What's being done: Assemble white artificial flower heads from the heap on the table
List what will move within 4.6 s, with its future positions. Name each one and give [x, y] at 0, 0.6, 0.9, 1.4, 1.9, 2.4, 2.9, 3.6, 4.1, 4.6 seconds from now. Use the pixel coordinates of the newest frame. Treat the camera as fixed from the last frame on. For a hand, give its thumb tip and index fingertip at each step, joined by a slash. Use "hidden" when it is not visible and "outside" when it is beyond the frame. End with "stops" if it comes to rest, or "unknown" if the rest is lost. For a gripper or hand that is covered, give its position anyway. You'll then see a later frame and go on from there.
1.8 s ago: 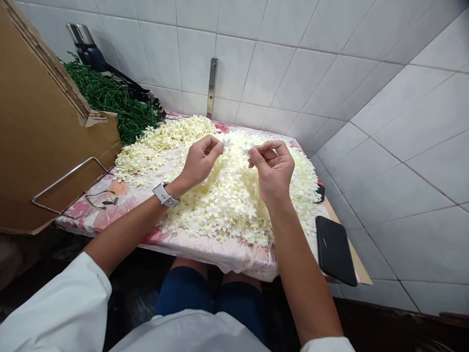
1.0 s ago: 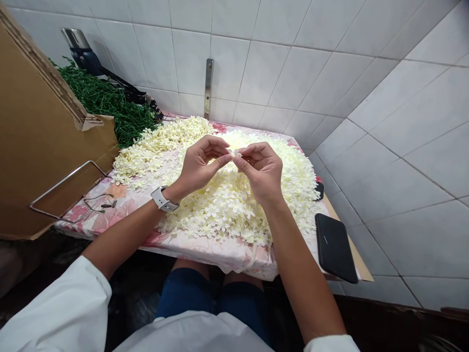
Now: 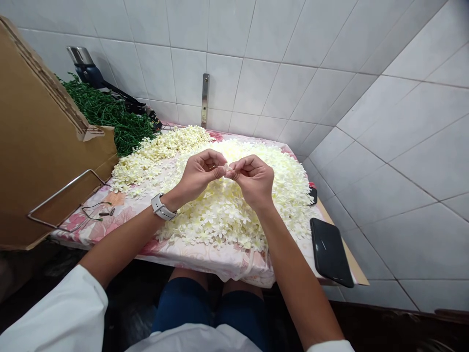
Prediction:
left hand: [230, 175]/[222, 166] [230, 170]/[220, 163] [229, 170]/[222, 165] [230, 168]/[222, 168] [228, 166]/[220, 168] [221, 162]/[215, 167] [224, 166]/[219, 169] [230, 172]/[223, 170] [228, 167]/[222, 168] [232, 181]/[229, 174]
right hand: [221, 176]/[237, 171] [216, 179]/[229, 169] [216, 179]/[230, 171] [220, 173]/[232, 169] [220, 172]/[234, 166] [221, 174]/[228, 160] [223, 169]/[226, 168] [228, 168]/[228, 169] [231, 165]/[232, 170] [231, 165]/[230, 163]

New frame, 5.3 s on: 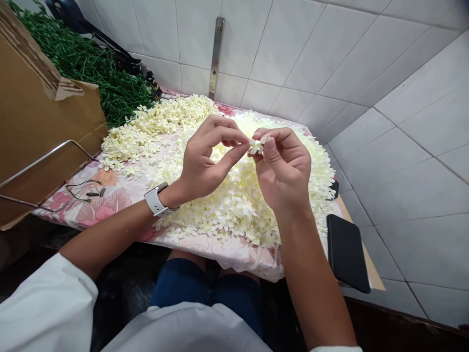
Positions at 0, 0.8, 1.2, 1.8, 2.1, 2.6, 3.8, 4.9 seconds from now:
white artificial flower: [257, 146] [251, 149] [249, 148] [246, 151] [249, 150] [254, 155] [256, 144] [251, 144]
left hand: [254, 153]/[247, 147] [251, 156]/[247, 157] [249, 153]/[243, 160] [253, 162]/[247, 154] [252, 157]/[241, 143] [249, 169]/[248, 152] [252, 150]/[255, 139] [249, 152]/[250, 133]
right hand: [264, 139]/[262, 145] [255, 148]/[265, 142] [252, 156]/[263, 140] [248, 171]/[275, 148] [240, 175]/[273, 155] [246, 170]/[271, 165] [257, 154]/[273, 145] [261, 151]/[261, 144]

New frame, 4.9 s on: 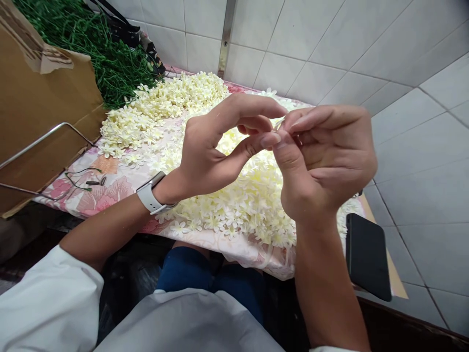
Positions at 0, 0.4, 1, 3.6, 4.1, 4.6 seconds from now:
white artificial flower: [278, 127] [273, 128] [325, 103] hidden outside outside
left hand: [277, 138]/[274, 113] [276, 129]/[267, 110] [238, 73]/[220, 74] [143, 138]/[158, 134] outside unknown
right hand: [297, 137]/[292, 127] [275, 136]/[290, 132] [330, 107]/[346, 113] unknown

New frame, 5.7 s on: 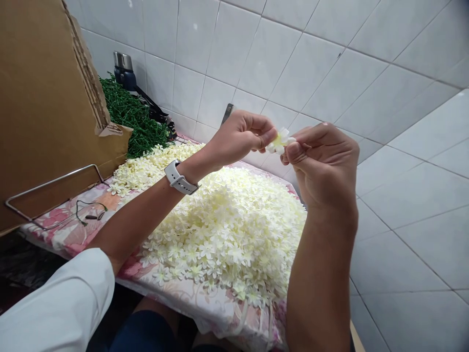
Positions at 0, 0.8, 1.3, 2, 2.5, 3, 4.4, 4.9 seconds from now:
white artificial flower: [280, 142] [284, 144] [279, 150] [271, 140] [262, 129] [263, 132] [264, 150] [265, 156]
left hand: [284, 136]/[268, 150] [259, 150]/[263, 146] [294, 159]/[272, 152] [271, 137]/[267, 143] [264, 123]/[258, 129] [260, 125]/[258, 132] [253, 145]/[265, 148] [253, 158]/[260, 157]
right hand: [280, 145]/[296, 153] [285, 142]/[305, 137] [275, 150]/[299, 145] [288, 149]/[294, 132] [244, 196]/[245, 196] [206, 214]/[203, 216] [272, 146]/[266, 159] [264, 158]/[277, 163]

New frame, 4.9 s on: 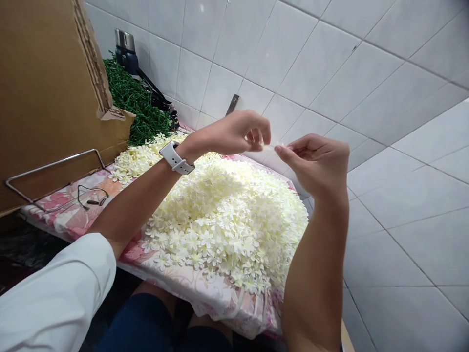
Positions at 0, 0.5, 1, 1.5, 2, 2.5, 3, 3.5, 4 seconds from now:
white artificial flower: [273, 149] [267, 157] [262, 155] [284, 139] [294, 128] [298, 126] [290, 142] [305, 127] [306, 114]
left hand: [260, 150]/[266, 150] [188, 156]/[183, 149] [202, 142]/[192, 140] [300, 143]/[283, 138] [323, 130]/[268, 158] [318, 107]/[264, 147] [323, 140]/[254, 151] [323, 122]/[269, 145] [347, 116]/[270, 150]
right hand: [272, 150]/[284, 157] [266, 156]/[273, 163] [262, 155]/[270, 164] [298, 127]/[287, 157] [311, 123]/[305, 155] [318, 112]/[300, 152] [301, 136]/[297, 156] [307, 131]/[310, 153] [323, 119]/[304, 146]

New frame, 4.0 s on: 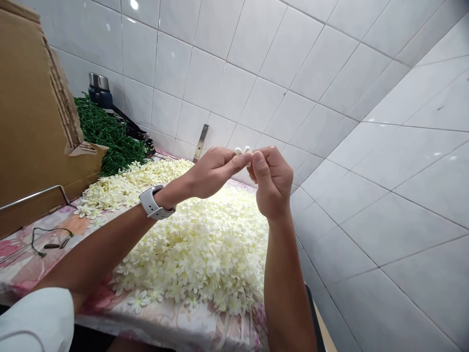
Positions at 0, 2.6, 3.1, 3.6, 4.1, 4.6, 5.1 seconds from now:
white artificial flower: [244, 152] hidden hidden [233, 154] [232, 152] [228, 156] [225, 163]

